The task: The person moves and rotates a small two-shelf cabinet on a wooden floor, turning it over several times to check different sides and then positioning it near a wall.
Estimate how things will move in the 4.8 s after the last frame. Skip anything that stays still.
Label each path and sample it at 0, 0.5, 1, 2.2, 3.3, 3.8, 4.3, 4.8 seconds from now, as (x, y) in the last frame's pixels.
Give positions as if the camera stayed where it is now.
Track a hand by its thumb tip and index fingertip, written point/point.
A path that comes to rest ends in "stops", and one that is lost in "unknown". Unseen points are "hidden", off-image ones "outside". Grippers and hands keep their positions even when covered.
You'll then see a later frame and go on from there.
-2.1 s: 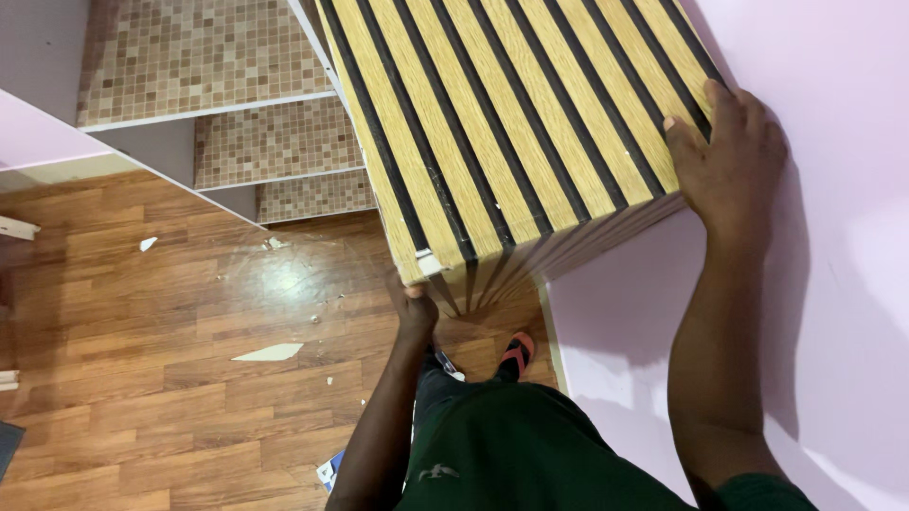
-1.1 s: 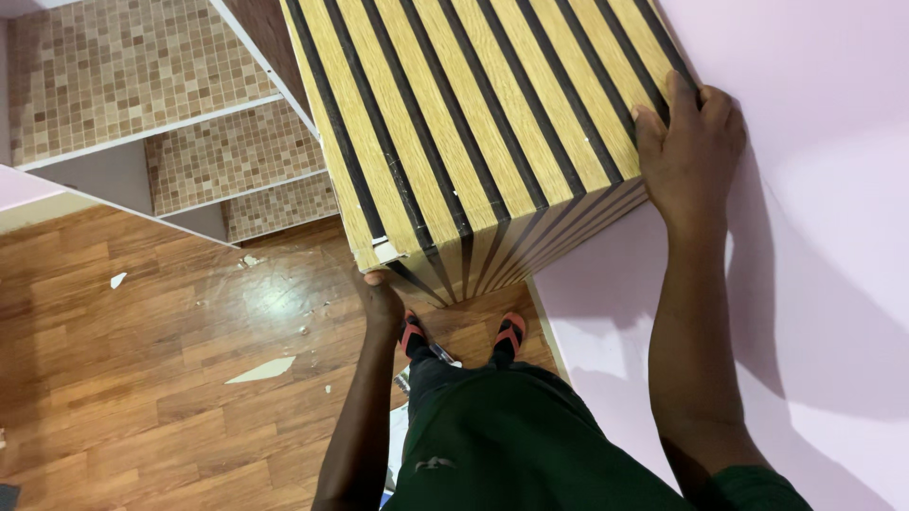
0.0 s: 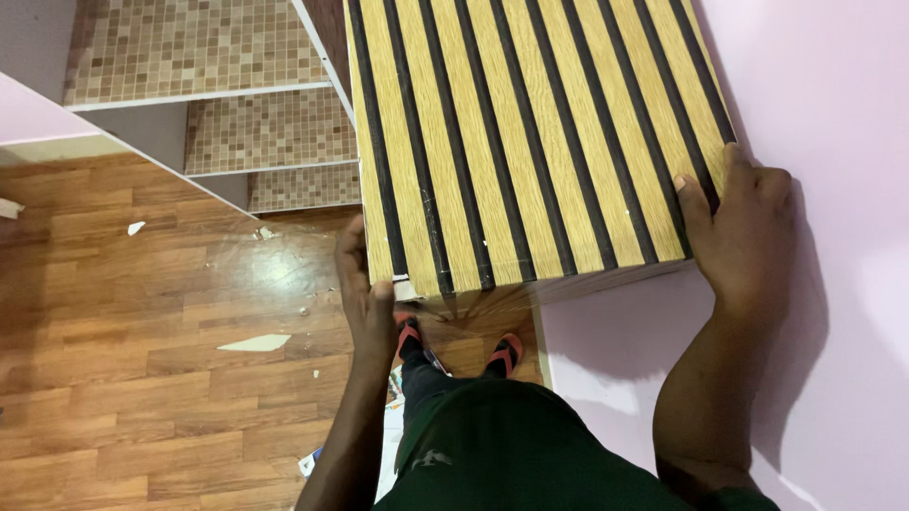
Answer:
yellow and black striped shelf cabinet: (537, 142) (555, 131) (538, 134) (562, 139) (524, 137) (516, 132) (529, 143) (547, 152)
left hand: (388, 281)/(361, 227) (412, 244)/(407, 223) (349, 202)/(357, 194) (410, 250)/(375, 191) (408, 284)/(364, 223) (392, 257)/(357, 203) (407, 267)/(376, 208) (417, 282)/(377, 219)
right hand: (686, 183)/(735, 154) (687, 179)/(740, 144) (646, 181)/(704, 152) (715, 179)/(687, 183) (657, 130)/(713, 99) (658, 120)/(715, 99) (674, 138)/(734, 120) (698, 160)/(718, 151)

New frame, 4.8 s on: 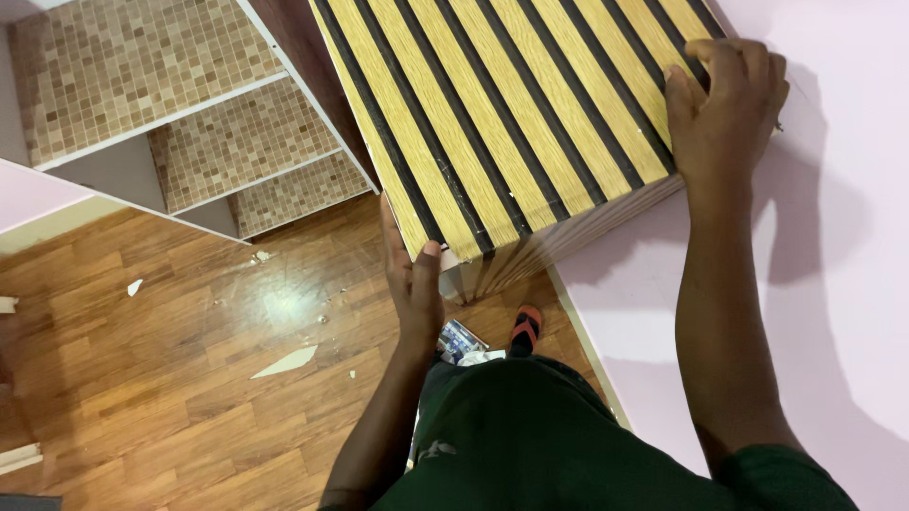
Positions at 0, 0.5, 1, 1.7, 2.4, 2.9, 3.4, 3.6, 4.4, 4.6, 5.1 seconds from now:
yellow and black striped shelf cabinet: (523, 121) (572, 128) (548, 129) (580, 139) stops
brown mosaic-patterned shelf cabinet: (178, 99) (178, 99) (178, 99) (178, 99) (178, 99) (178, 99) (178, 99) (178, 99) (178, 99) (178, 99) outside
left hand: (438, 246)/(386, 197) (464, 285)/(412, 222) (456, 276)/(400, 219) (472, 305)/(426, 219) (284, 279)/(291, 254) (234, 234)/(246, 218) (164, 141)/(172, 125) (108, 106)/(113, 90) outside outside outside
right hand: (677, 82)/(694, 69) (745, 152)/(723, 155) (727, 136)/(706, 142) (599, 243)/(587, 243) (239, 245)/(241, 243) (218, 162)/(219, 162) (163, 34)/(165, 39) (125, 4)/(129, 13) outside outside outside

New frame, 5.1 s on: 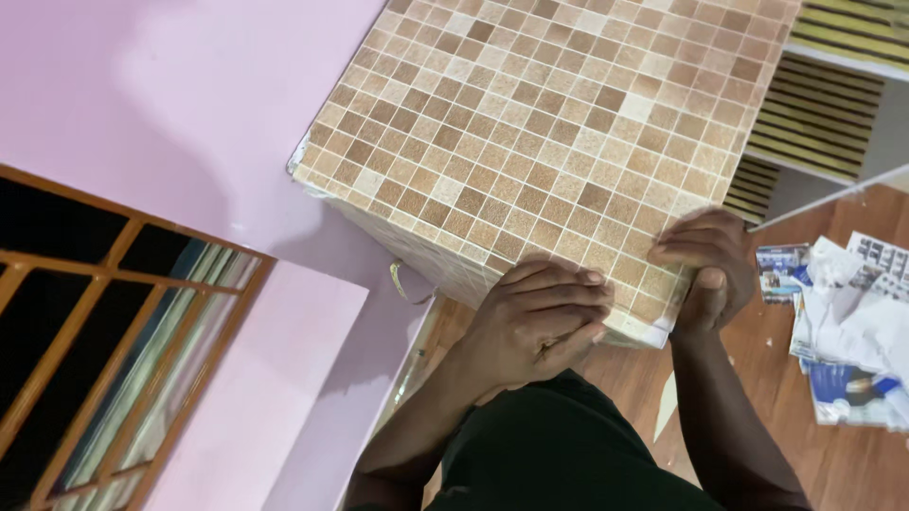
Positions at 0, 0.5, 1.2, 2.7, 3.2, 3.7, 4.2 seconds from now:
brown mosaic-patterned shelf cabinet: (540, 156) (540, 140) (560, 127) (560, 111) (534, 104) (515, 85) (515, 82)
left hand: (602, 324)/(602, 312) (439, 231)/(448, 189) (458, 230)/(463, 192) (478, 206)/(479, 169) (450, 209)/(450, 171) (439, 208)/(433, 163) (443, 207)/(435, 166)
right hand: (712, 271)/(661, 252) (649, 286)/(648, 286) (674, 279)/(674, 273) (711, 264)/(703, 252) (638, 296)/(674, 261) (613, 296)/(622, 277) (608, 294)/(617, 273)

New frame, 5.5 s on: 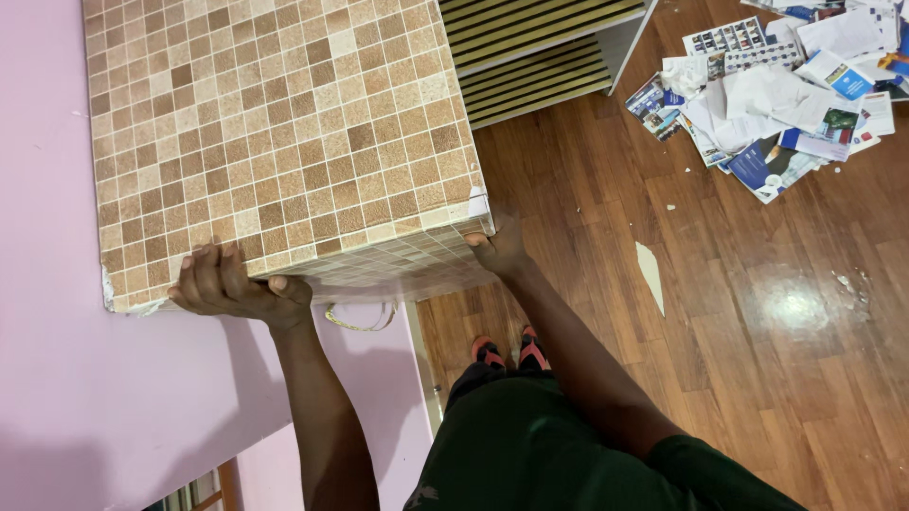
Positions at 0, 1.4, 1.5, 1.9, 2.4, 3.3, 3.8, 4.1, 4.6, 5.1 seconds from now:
yellow and black striped shelf cabinet: (540, 50) (540, 50) (540, 50) (540, 50) (540, 50) (540, 50) outside outside outside outside
brown mosaic-patterned shelf cabinet: (291, 142) (310, 141) (318, 147) stops
left hand: (271, 282)/(241, 247) (371, 267)/(322, 240) (403, 264)/(359, 232) (469, 219)/(460, 173) (481, 144)/(438, 136) outside outside outside outside (608, 60)/(591, 58)
right hand: (470, 240)/(460, 219) (470, 229)/(478, 195) (465, 230)/(483, 186) (466, 218)/(453, 157) (579, 197)/(567, 190) outside outside outside outside (660, 36)/(650, 36)

